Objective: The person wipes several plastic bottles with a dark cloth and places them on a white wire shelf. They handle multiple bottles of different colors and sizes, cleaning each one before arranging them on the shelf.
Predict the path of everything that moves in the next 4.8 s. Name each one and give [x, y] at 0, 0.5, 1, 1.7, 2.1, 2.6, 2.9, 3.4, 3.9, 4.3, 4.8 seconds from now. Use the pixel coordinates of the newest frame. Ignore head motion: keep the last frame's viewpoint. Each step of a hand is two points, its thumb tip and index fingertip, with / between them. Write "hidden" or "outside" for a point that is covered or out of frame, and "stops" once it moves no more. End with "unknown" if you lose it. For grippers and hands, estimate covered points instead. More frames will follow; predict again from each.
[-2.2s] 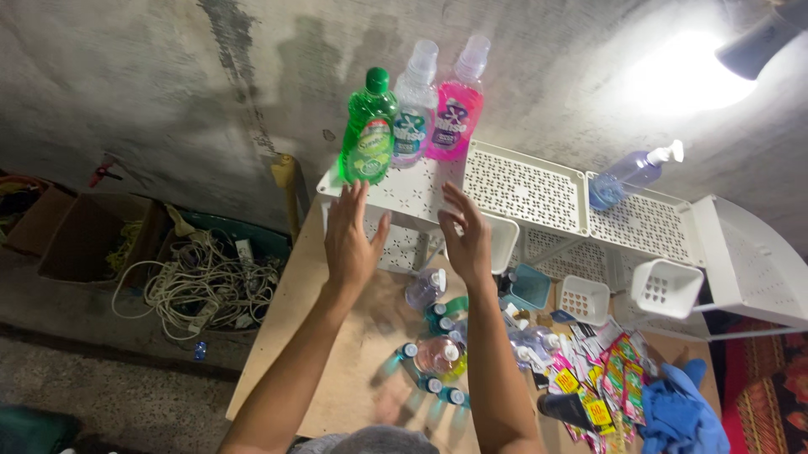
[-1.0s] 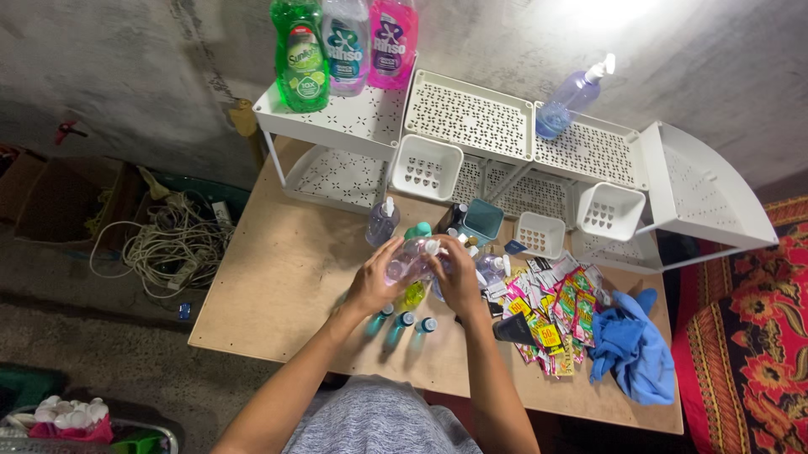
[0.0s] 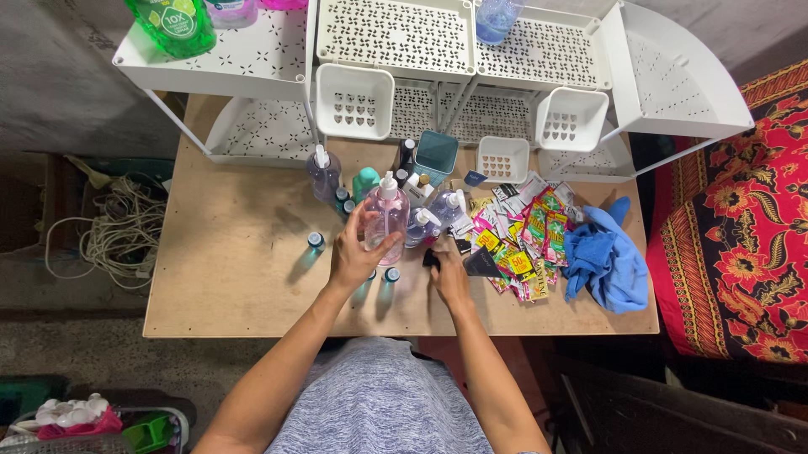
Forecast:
pink translucent pump bottle: [385, 219] [394, 212] [408, 217] [405, 208] [393, 193] [386, 194] [394, 203] [377, 173] [396, 173] [391, 190] [408, 176]
small black cloth: [433, 259] [453, 228] [463, 183] [444, 144] [387, 233] [411, 184] [397, 196] [425, 180] [443, 175] [448, 171] [381, 172]
left hand: [399, 236]/[368, 199] [387, 203]/[391, 182] [387, 193]/[418, 188] [375, 184]/[406, 180] [366, 173]/[396, 173] [359, 171]/[391, 167] [371, 174]/[400, 171] [354, 166]/[365, 152] [341, 161]/[360, 148] [347, 150]/[371, 165] [355, 160]/[373, 156]
right hand: [433, 264]/[434, 248] [453, 243]/[457, 223] [456, 174]/[456, 152] [453, 156]/[444, 134] [392, 240]/[375, 226] [429, 201]/[412, 180] [413, 207]/[393, 190] [435, 184]/[433, 160] [422, 195]/[442, 155] [443, 185]/[449, 153] [392, 193]/[390, 173]

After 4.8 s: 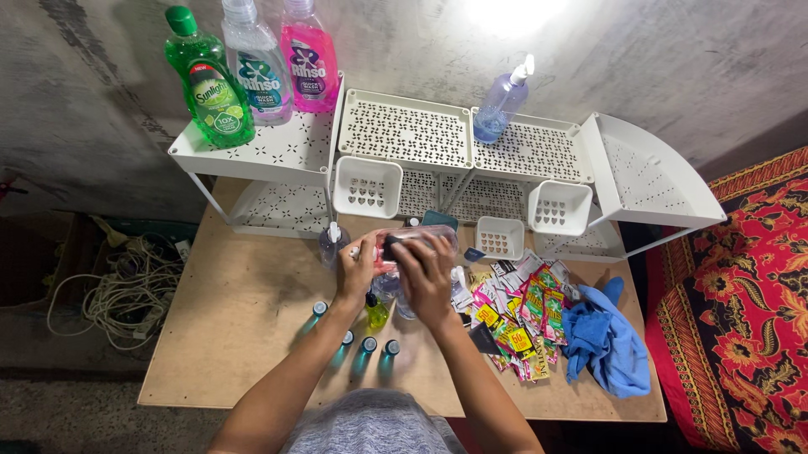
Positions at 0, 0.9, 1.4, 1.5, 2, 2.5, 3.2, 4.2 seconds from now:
small black cloth: [394, 247] [446, 233] [397, 252] [420, 237] [417, 238] [478, 219] [474, 217] [389, 247]
right hand: [402, 265]/[401, 248] [447, 246]/[449, 224] [404, 270]/[390, 252] [424, 258]/[413, 237] [426, 261]/[423, 237] [482, 223]/[483, 206] [479, 232]/[475, 207] [398, 267]/[390, 246]

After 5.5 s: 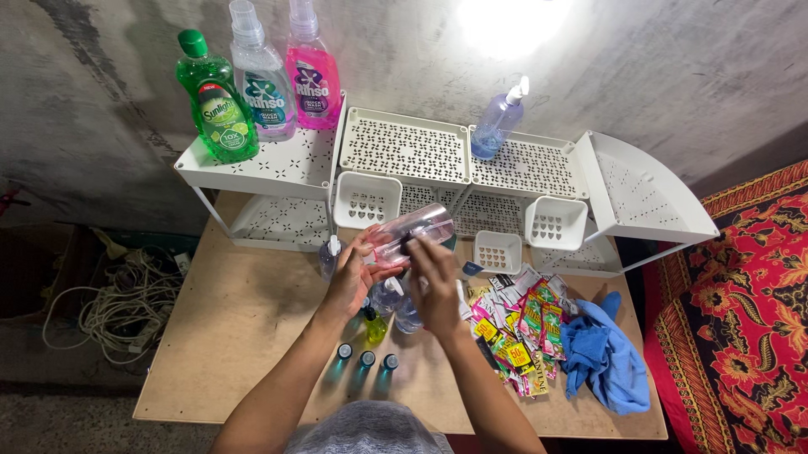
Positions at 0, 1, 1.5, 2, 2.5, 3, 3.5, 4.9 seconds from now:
small black cloth: [412, 242] [448, 235] [389, 264] [431, 248] [466, 235] [433, 243] [391, 253] [437, 237]
left hand: [367, 244]/[377, 225] [351, 245]/[381, 244] [363, 242]/[382, 240] [368, 244]/[384, 240] [363, 241]/[381, 235] [373, 253]/[390, 241] [370, 246]/[386, 243] [368, 247]/[382, 235]
right hand: [414, 263]/[413, 239] [443, 245]/[443, 227] [398, 285]/[391, 269] [430, 264]/[437, 240] [466, 243]/[472, 218] [427, 256]/[422, 239] [406, 278]/[398, 258] [435, 265]/[431, 239]

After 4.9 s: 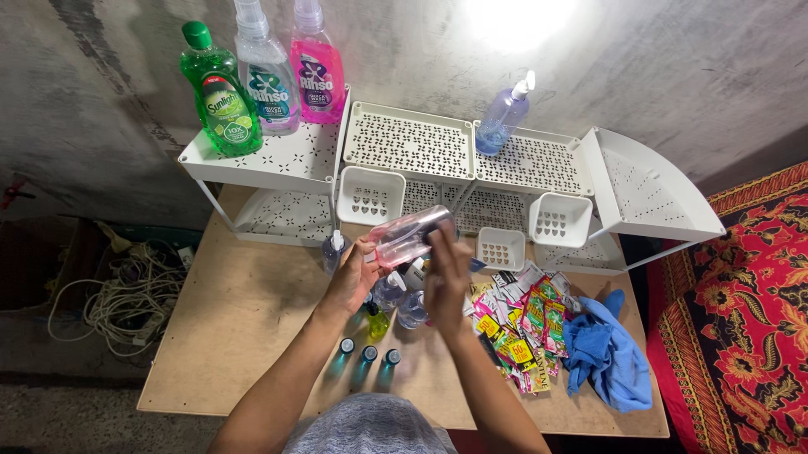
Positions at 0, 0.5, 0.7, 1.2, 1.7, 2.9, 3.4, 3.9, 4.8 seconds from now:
pink translucent pump bottle: [409, 237] [409, 240] [407, 239] [406, 240] [406, 239] [392, 242] [367, 250] stops
small black cloth: [438, 233] [472, 223] [440, 233] [460, 226] [422, 242] [463, 236] [429, 250] [404, 250] [431, 237]
left hand: [369, 242]/[383, 231] [366, 244]/[376, 224] [365, 241]/[382, 225] [363, 239]/[382, 229] [363, 236]/[381, 231] [343, 233]/[368, 229] [328, 232]/[356, 231] [333, 235]/[367, 233] [331, 239]/[367, 239]
right hand: [435, 261]/[432, 235] [469, 240]/[471, 211] [441, 253]/[440, 227] [461, 232]/[464, 209] [423, 256]/[421, 235] [466, 240]/[473, 220] [428, 257]/[428, 235] [408, 266]/[403, 245] [433, 242]/[433, 217]

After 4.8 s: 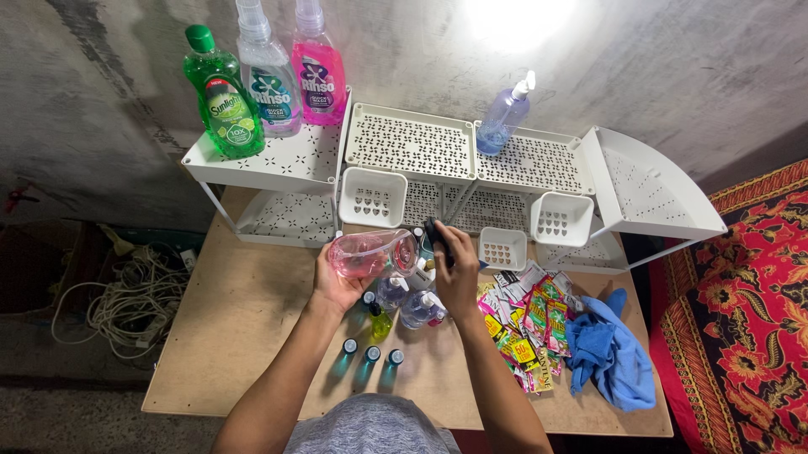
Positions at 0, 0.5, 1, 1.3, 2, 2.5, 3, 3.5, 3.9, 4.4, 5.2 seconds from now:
pink translucent pump bottle: [372, 253] [376, 257] [374, 254] [378, 258] [378, 256] [376, 254] [376, 251] [379, 280] [383, 300] [423, 285] [487, 193]
small black cloth: [436, 238] [424, 247] [399, 259] [433, 243] [434, 244] [414, 248] [430, 246] [442, 277] [431, 333] [428, 340] [428, 340]
left hand: [335, 241]/[371, 241] [338, 238]/[372, 241] [338, 235]/[374, 237] [338, 237]/[374, 240] [338, 238]/[376, 241] [339, 237]/[374, 240] [337, 238]/[373, 237] [340, 258]/[371, 258] [336, 277]/[366, 278] [400, 250]/[404, 246] [456, 200]/[450, 177]
right hand: [438, 243]/[438, 218] [424, 255]/[427, 232] [409, 279]/[408, 259] [434, 251]/[433, 229] [433, 247]/[433, 227] [422, 266]/[416, 243] [437, 266]/[442, 242] [445, 286]/[447, 268] [440, 344]/[438, 326] [450, 307]/[471, 273] [468, 211]/[514, 195]

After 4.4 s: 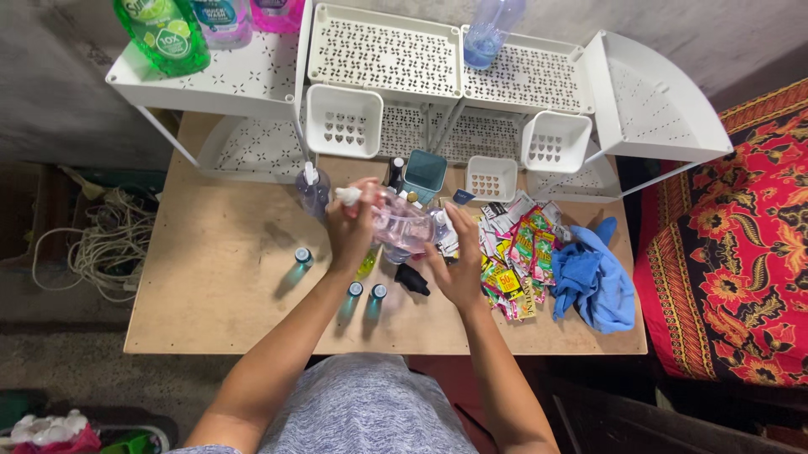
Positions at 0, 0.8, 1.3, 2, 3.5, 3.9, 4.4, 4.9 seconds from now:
pink translucent pump bottle: [394, 222] [469, 118] [539, 56] [520, 47] [526, 31] stops
clear lavender pump bottle: [441, 231] [441, 231] [441, 231] hidden [434, 223] [456, 212] [432, 226] [409, 208]
left hand: [370, 184]/[377, 181] [431, 123]/[426, 97] [514, 75]/[504, 64] [503, 60]/[502, 69] [446, 192]/[432, 172] [453, 221]/[436, 187] [443, 223]/[433, 198] [392, 202]/[386, 186]
right hand: [427, 245]/[450, 208] [447, 138]/[500, 117] [512, 82]/[558, 57] [516, 76]/[543, 51] [432, 241]/[435, 203] [447, 230]/[471, 190] [430, 253]/[464, 198] [415, 275]/[419, 260]

